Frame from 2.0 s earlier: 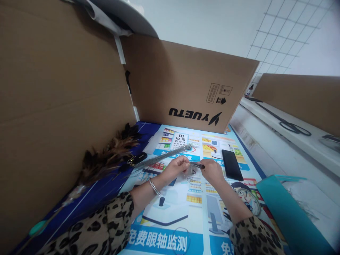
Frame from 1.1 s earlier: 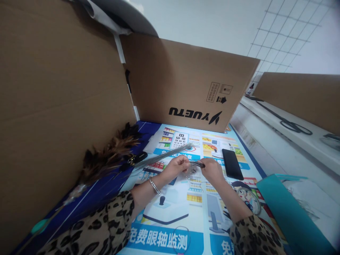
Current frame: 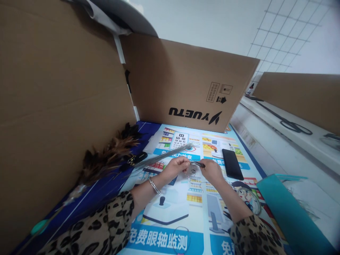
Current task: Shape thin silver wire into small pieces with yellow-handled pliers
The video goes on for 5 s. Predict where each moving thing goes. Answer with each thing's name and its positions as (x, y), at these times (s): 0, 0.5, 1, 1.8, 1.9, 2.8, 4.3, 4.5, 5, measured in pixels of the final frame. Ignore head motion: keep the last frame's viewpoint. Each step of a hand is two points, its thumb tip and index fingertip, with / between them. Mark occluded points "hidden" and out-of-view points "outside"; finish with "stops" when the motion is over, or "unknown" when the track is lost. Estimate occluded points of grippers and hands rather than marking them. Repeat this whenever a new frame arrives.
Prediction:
left hand: (190, 163)/(190, 165) (191, 167)/(191, 166) (191, 168)/(190, 169) (190, 166)/(189, 169) (190, 167)/(189, 169) (189, 163)/(190, 165) (191, 167)/(191, 169) (191, 168)/(192, 170) (192, 171)/(190, 173)

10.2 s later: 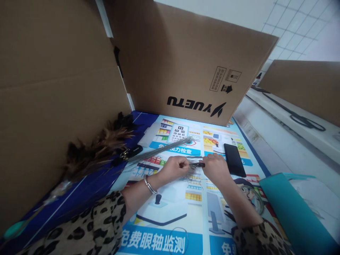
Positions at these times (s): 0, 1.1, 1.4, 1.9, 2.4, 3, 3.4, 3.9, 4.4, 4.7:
thin silver wire piece: (191, 169) (189, 161) (189, 161) (189, 161) (190, 162) (190, 163) (190, 163) (191, 164) (191, 166) (191, 167)
left hand: (186, 167)/(186, 170) (185, 160)/(186, 163) (185, 159)/(186, 162) (186, 160)/(186, 163) (186, 161)/(186, 165) (186, 162)/(188, 166) (186, 162)/(187, 166) (186, 163)/(189, 167) (188, 165)/(189, 169) (189, 165)/(190, 169)

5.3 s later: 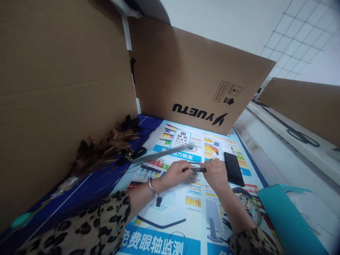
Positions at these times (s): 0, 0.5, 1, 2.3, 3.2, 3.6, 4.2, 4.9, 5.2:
right hand: (203, 164)/(207, 168) (204, 164)/(208, 167) (204, 164)/(207, 167) (201, 171)/(204, 174) (203, 171)/(203, 172) stops

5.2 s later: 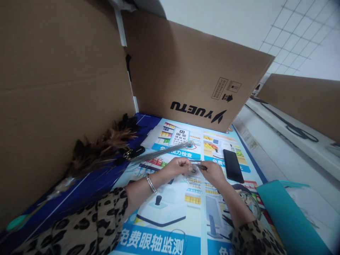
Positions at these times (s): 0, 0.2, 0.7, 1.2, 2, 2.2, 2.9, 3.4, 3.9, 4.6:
right hand: (200, 168)/(201, 169) (201, 167)/(201, 169) (204, 162)/(204, 165) (206, 161)/(209, 163) (204, 162)/(205, 165) stops

